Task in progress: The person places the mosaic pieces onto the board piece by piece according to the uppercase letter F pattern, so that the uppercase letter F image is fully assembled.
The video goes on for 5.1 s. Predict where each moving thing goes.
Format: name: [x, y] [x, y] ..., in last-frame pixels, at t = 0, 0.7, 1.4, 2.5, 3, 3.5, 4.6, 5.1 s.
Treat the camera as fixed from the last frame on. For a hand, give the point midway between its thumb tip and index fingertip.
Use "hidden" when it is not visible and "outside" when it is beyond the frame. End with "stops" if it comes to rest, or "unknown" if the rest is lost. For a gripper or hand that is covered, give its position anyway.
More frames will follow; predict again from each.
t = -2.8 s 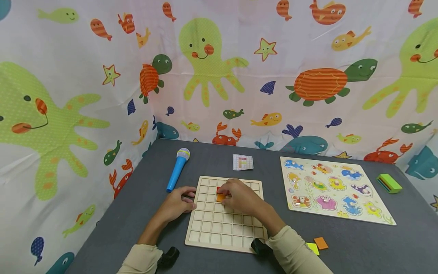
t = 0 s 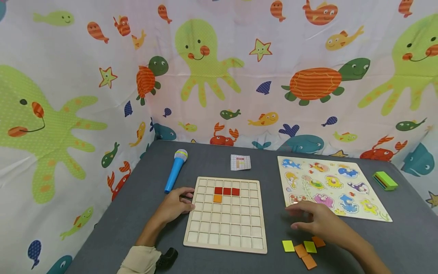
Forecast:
orange square mosaic tile: [319, 241] [319, 241] [319, 241] [313, 231] [304, 227] [293, 223] [263, 214] [249, 211]
right hand: [288, 217] [309, 229] [315, 234] [312, 229] [303, 226] [292, 223] [262, 213] [249, 211]

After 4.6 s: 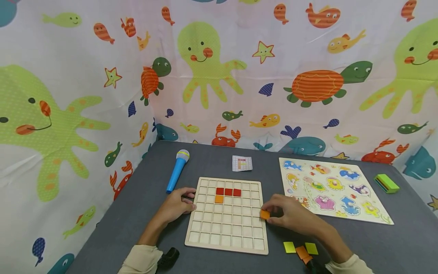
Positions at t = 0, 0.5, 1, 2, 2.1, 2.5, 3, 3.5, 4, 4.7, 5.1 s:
orange square mosaic tile: [265, 215] [251, 212] [237, 211] [219, 207] stops
right hand: [264, 214] [250, 211] [237, 210] [221, 206] [220, 206] [219, 205] [220, 207] [231, 210] [248, 214] [271, 220] [280, 226]

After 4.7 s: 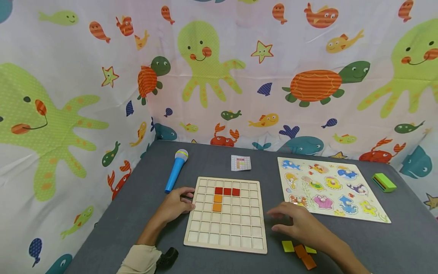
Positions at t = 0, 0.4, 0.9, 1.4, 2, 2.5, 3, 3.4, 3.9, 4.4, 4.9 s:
orange square mosaic tile: [300, 250] [300, 250] [300, 250] [299, 250] [297, 244] [296, 240] [293, 233] [286, 229] [270, 225] [252, 222] [236, 219]
right hand: [269, 220] [279, 225] [288, 232] [290, 236] [291, 237] [294, 237] [290, 233] [282, 230] [267, 224] [251, 222] [235, 219]

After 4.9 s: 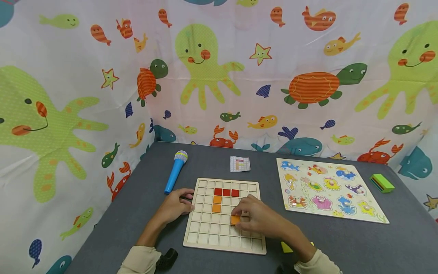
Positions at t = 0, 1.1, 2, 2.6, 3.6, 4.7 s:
orange square mosaic tile: [235, 220] [216, 216] stops
right hand: [234, 220] [216, 216] [223, 216] [244, 218] [278, 232] [303, 256]

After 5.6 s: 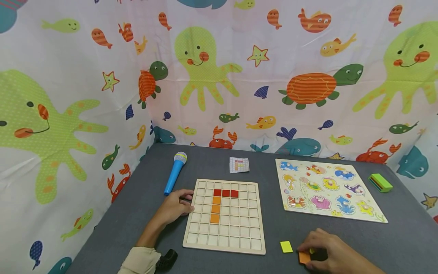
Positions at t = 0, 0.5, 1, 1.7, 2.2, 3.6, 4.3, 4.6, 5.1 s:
orange square mosaic tile: [305, 257] [292, 250] [278, 245] [254, 235] [237, 233] [214, 228] stops
right hand: [301, 256] [289, 249] [273, 243] [250, 234] [235, 233] [214, 227] [216, 227] [223, 226] [242, 224]

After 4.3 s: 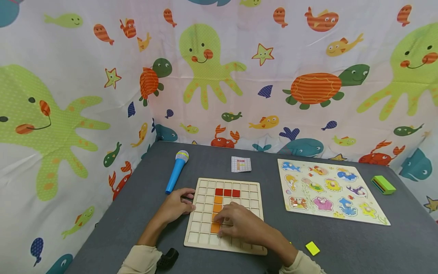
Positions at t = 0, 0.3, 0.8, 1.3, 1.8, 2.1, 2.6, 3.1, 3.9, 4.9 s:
yellow square mosaic tile: [288, 248] [288, 248] [288, 248] [288, 248] [288, 248] [288, 248] [289, 248] [286, 242] [270, 223] [243, 216]
right hand: [217, 226] [224, 225] [244, 224] [263, 228] [278, 237] [284, 242] [286, 246] [282, 241] [268, 223] [244, 215]

